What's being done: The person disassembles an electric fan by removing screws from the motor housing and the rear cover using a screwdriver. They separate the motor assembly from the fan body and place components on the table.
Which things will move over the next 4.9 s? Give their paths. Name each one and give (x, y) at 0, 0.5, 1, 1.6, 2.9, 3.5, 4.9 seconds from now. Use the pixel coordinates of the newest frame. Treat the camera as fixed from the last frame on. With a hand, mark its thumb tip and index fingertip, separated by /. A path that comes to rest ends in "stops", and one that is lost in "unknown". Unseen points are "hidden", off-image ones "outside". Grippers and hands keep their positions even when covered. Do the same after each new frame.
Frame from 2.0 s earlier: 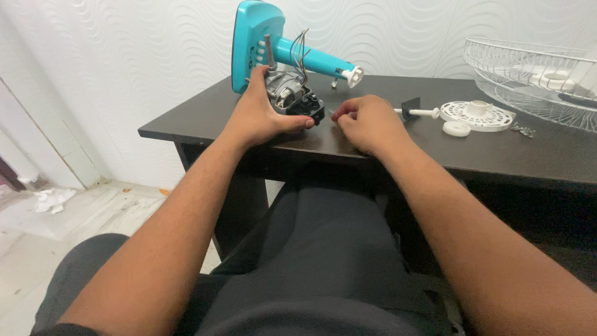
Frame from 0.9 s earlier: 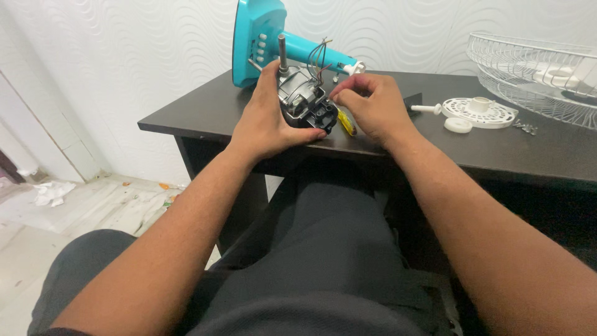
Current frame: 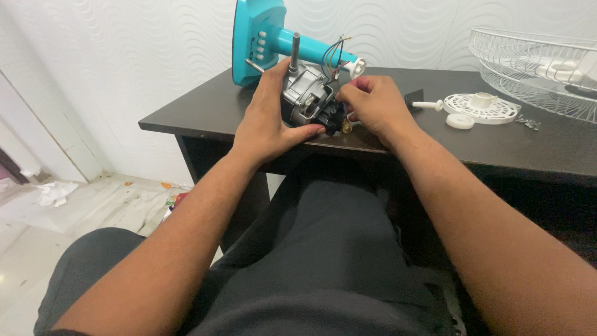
silver fan motor: (305, 91) (305, 91) (306, 92) (301, 90) (297, 89) (292, 89) hidden
black plastic gearbox cover: (331, 117) (333, 116) (333, 117) (329, 111) (331, 98) (324, 102) hidden
yellow screwdriver: (346, 124) (346, 124) (346, 124) (346, 124) (346, 124) (346, 124) (353, 95)
left hand: (322, 133)/(289, 59) (321, 133)/(291, 59) (314, 130)/(291, 56) (315, 122)/(279, 55) (316, 110)/(274, 59) (308, 109)/(266, 64) unknown
right hand: (342, 93)/(339, 100) (339, 92)/(341, 99) (341, 94)/(340, 101) (331, 105)/(333, 88) (320, 112)/(335, 89) (339, 111)/(344, 100) (360, 90)/(361, 97)

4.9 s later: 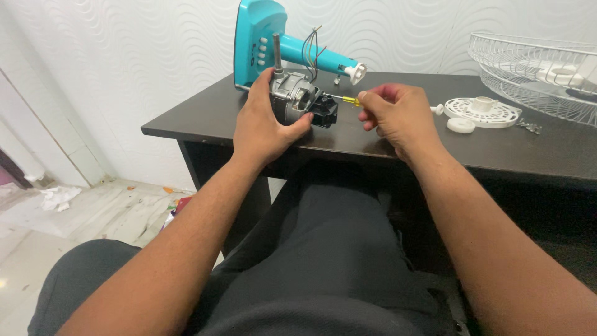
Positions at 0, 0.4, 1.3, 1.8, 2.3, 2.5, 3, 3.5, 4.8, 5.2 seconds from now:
silver fan motor: hidden (291, 96) (293, 97) (295, 97) (295, 96) (296, 96) (296, 96) (295, 97) (304, 85) (299, 80)
black plastic gearbox cover: hidden (323, 110) (325, 111) (324, 115) (326, 117) (327, 118) (329, 119) (329, 118) (344, 100) (332, 100)
yellow screwdriver: (353, 101) (354, 102) (350, 117) (348, 127) stops
right hand: (360, 95)/(360, 102) (366, 90)/(363, 103) (360, 116)/(354, 112) (329, 95)/(333, 99) (333, 97)/(337, 103) (332, 99)/(336, 104) (338, 96)/(340, 105) (340, 97)/(345, 103) (364, 78)/(362, 90) (355, 81)/(352, 92)

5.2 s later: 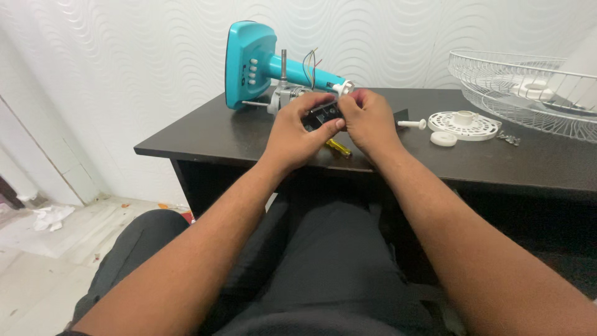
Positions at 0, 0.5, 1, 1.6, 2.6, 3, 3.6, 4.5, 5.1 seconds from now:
small metal screw: hidden hidden hidden (345, 109) hidden hidden (525, 147) hidden hidden
left hand: (341, 126)/(331, 100) (337, 138)/(325, 108) (333, 144)/(321, 114) (327, 132)/(315, 106) (324, 137)/(313, 117) (326, 137)/(315, 115) (327, 133)/(314, 114) (320, 127)/(300, 104) (317, 126)/(300, 101)
right hand: (344, 98)/(342, 108) (337, 105)/(334, 114) (335, 112)/(333, 120) (352, 99)/(356, 102) (525, 150)/(532, 149) (523, 157)/(538, 147) (520, 170)/(527, 158) (479, 162)/(520, 156) (478, 159)/(507, 170)

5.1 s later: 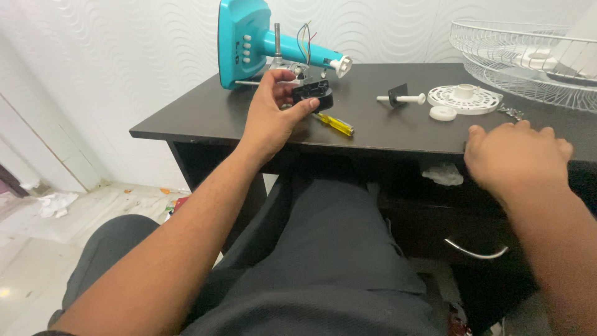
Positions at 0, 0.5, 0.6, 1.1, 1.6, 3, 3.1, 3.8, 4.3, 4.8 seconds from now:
black plastic gearbox cover: (312, 95) (308, 102) (310, 104) (320, 98) (324, 93) (327, 94) (328, 94) (327, 102) (333, 104) (355, 90)
left hand: (313, 103)/(295, 78) (325, 113)/(305, 88) (327, 114)/(307, 88) (306, 96)/(299, 74) (305, 99)/(298, 71) (307, 105)/(298, 73) (308, 105)/(299, 72) (307, 105)/(301, 75) (313, 112)/(304, 81) (316, 118)/(310, 88)
right hand: (483, 132)/(513, 143) (357, 136)/(366, 113) (333, 133)/(343, 88) (332, 95)/(345, 91) (341, 115)/(341, 65) (351, 82)/(369, 49) (340, 100)/(353, 50) (323, 125)/(334, 84) (334, 123)/(339, 87) (344, 99)/(369, 85)

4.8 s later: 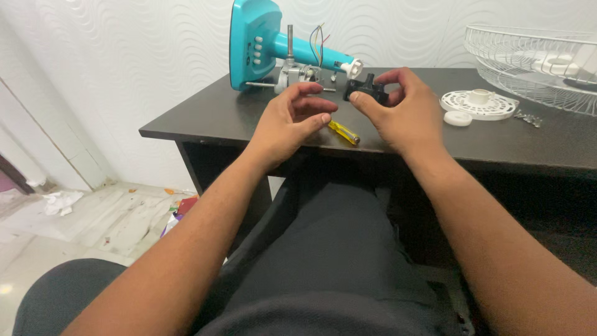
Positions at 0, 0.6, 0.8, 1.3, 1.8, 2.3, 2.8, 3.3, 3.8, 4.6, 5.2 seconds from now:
black plastic gearbox cover: (366, 91) (470, 138) (481, 135) (478, 124) (476, 121) stops
yellow screwdriver: (340, 131) (340, 131) (340, 131) (340, 131) (340, 131) (340, 131) (353, 112) (364, 97) (354, 71) (336, 26) hidden
left hand: (325, 119)/(320, 89) (327, 117)/(328, 98) (328, 115)/(327, 98) (326, 114)/(328, 99) (328, 115)/(328, 101) (325, 112)/(328, 99) (202, 36)/(171, 51) (238, 45)/(205, 37) (271, 63)/(266, 80) (265, 88)/(273, 75) (269, 86)/(273, 82)
right hand: (354, 101)/(380, 87) (459, 147)/(488, 117) (478, 146)/(502, 116) (482, 138)/(502, 122) (486, 142)/(520, 121) (516, 131)/(528, 122) (323, 124)/(346, 108) (364, 84)/(350, 88) (325, 97)/(340, 101) (319, 64)/(329, 54) (340, 69)/(342, 84)

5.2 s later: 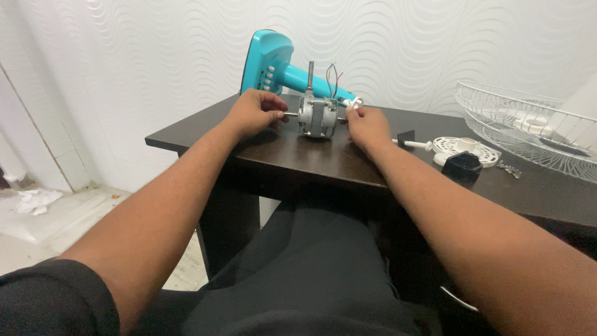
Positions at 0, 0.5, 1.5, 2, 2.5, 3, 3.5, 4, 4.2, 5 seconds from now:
left hand: (282, 113)/(285, 111) (281, 115)/(282, 110) (283, 120)/(284, 110) (283, 124)/(285, 113) (283, 129)/(286, 118) (286, 129)/(284, 120) (286, 131)/(282, 127) stops
right hand: (347, 108)/(347, 121) (341, 118)/(342, 128) (347, 111)/(346, 129) (349, 111)/(345, 126) (344, 112)/(342, 124) (344, 112)/(346, 121) (342, 116)/(345, 122) (341, 121)/(343, 123) (344, 113)/(343, 124) (342, 122)/(343, 127)

